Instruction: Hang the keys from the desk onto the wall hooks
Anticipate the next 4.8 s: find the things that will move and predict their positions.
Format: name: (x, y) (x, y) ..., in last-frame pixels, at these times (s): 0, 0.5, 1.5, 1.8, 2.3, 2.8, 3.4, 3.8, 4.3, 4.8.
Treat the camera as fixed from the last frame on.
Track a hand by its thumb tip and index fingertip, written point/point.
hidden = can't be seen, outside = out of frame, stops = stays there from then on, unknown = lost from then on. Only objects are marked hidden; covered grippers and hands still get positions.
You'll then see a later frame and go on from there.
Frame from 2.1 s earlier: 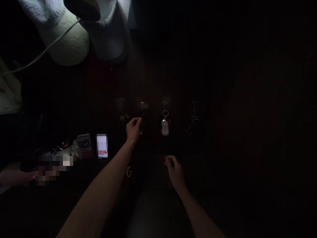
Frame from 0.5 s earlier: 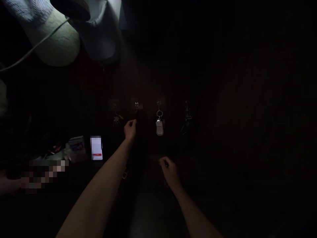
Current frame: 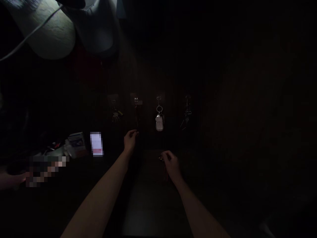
keys on a yellow carabiner: (125, 169) (125, 169) (123, 171) (120, 163) (131, 166) (140, 174) (148, 168) (146, 168) stops
left hand: (136, 133)/(137, 131) (123, 152)/(124, 150) (122, 167)/(126, 164) (120, 159)/(123, 156) (133, 160)/(132, 162) (143, 166)/(145, 168) (146, 177)/(148, 166) (145, 172)/(145, 164) (145, 172)/(145, 164) (146, 176)/(147, 166)
right hand: (163, 153)/(161, 156) (165, 153)/(163, 155) (168, 151)/(167, 154) (164, 153)/(162, 155) (151, 161)/(148, 161) (147, 160)/(146, 163) (153, 154)/(152, 156) stops

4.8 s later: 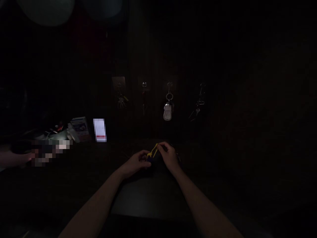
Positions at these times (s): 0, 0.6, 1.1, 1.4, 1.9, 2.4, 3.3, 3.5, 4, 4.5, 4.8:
keys on a yellow carabiner: (152, 155) (151, 154) (150, 154) (151, 157) (141, 146) (136, 115) (142, 102) (144, 102) stops
left hand: (152, 165)/(152, 155) (147, 153)/(152, 157) (147, 153)/(149, 157) (150, 157)/(152, 158) (142, 145)/(142, 148) (138, 117)/(136, 117) (143, 102)/(141, 103) (145, 104)/(142, 105) (144, 117)/(141, 113) (123, 138)/(122, 136) (121, 149)/(122, 144)
right hand: (158, 145)/(157, 147) (158, 145)/(157, 147) (156, 146)/(155, 148) (155, 147)/(154, 150) (167, 141)/(166, 145) (168, 141)/(167, 145) (168, 142)/(167, 145) (168, 142)/(167, 145) (168, 142)/(167, 145) (170, 141)/(169, 145) (177, 140)/(176, 143)

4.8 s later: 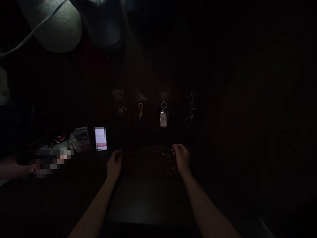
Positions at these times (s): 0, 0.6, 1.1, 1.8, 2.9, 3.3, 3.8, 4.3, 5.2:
keys on a red carabiner: (169, 171) (169, 171) (170, 171) (143, 156) (139, 159) (140, 161) (141, 161) (142, 162) (143, 162)
left hand: (122, 156)/(122, 152) (133, 161)/(136, 159) (133, 160)/(134, 159) (137, 156)/(145, 160) (138, 162)/(139, 154) (138, 167)/(140, 158) (140, 168)/(141, 158) (142, 172)/(143, 160) (141, 171)/(142, 165)
right hand: (174, 145)/(174, 148) (175, 154)/(172, 154) (171, 163)/(167, 163) (148, 148)/(146, 147) (150, 152)/(149, 152) stops

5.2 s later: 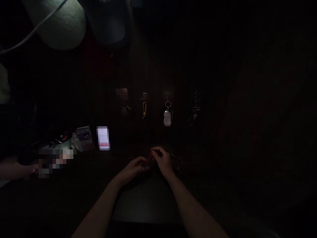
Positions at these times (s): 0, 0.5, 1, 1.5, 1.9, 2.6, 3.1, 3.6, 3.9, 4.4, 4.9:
keys on a red carabiner: (149, 161) (146, 161) (143, 159) (139, 126) (143, 106) (143, 111) stops
left hand: (146, 170)/(147, 164) (144, 159)/(145, 163) (145, 153)/(145, 160) (142, 123)/(141, 125) (148, 102)/(145, 105) (146, 104)/(144, 109) (145, 104)/(144, 101) (146, 104)/(145, 104) (146, 108)/(144, 108) (143, 140)/(142, 136) (129, 164)/(132, 158)
right hand: (153, 152)/(151, 151) (153, 156)/(151, 160) (156, 155)/(153, 156) (161, 152)/(159, 151) (160, 152)/(158, 152) (159, 152)/(156, 153) (159, 152)/(157, 153) (158, 153)/(156, 153) (159, 153)/(156, 152) (159, 154)/(156, 155) (174, 155)/(171, 155)

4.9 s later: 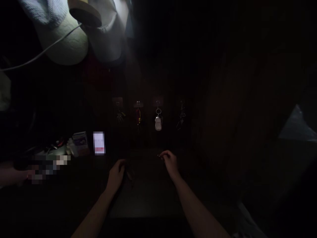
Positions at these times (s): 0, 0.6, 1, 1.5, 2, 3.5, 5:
keys on a beaded strap: (160, 156) (160, 158) (153, 169) (153, 160) stops
left hand: (123, 166)/(126, 160) (128, 170)/(132, 163) (132, 169)/(135, 164) (148, 173)/(150, 173) (141, 163)/(149, 160) (150, 175)/(149, 168) (147, 166)/(147, 170)
right hand: (164, 155)/(161, 156) (166, 162)/(165, 156) (160, 169)/(156, 168) (160, 158)/(160, 157) (164, 155)/(165, 156) stops

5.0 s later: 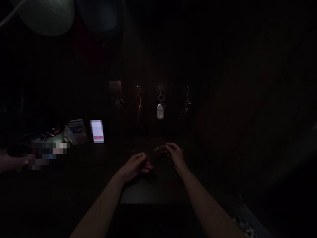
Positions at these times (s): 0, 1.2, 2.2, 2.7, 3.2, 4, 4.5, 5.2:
keys on a beaded strap: (157, 151) (159, 147) (144, 108) (139, 104) (141, 109) stops
left hand: (147, 155)/(147, 159) (149, 156)/(149, 156) (149, 97)/(148, 100) (135, 92)/(136, 94) (140, 105)/(139, 108) (140, 125)/(138, 123) (132, 142)/(131, 139) (124, 157)/(131, 150)
right hand: (166, 145)/(166, 145) (170, 142)/(171, 142) (161, 146)/(159, 144) (160, 147)/(159, 147) stops

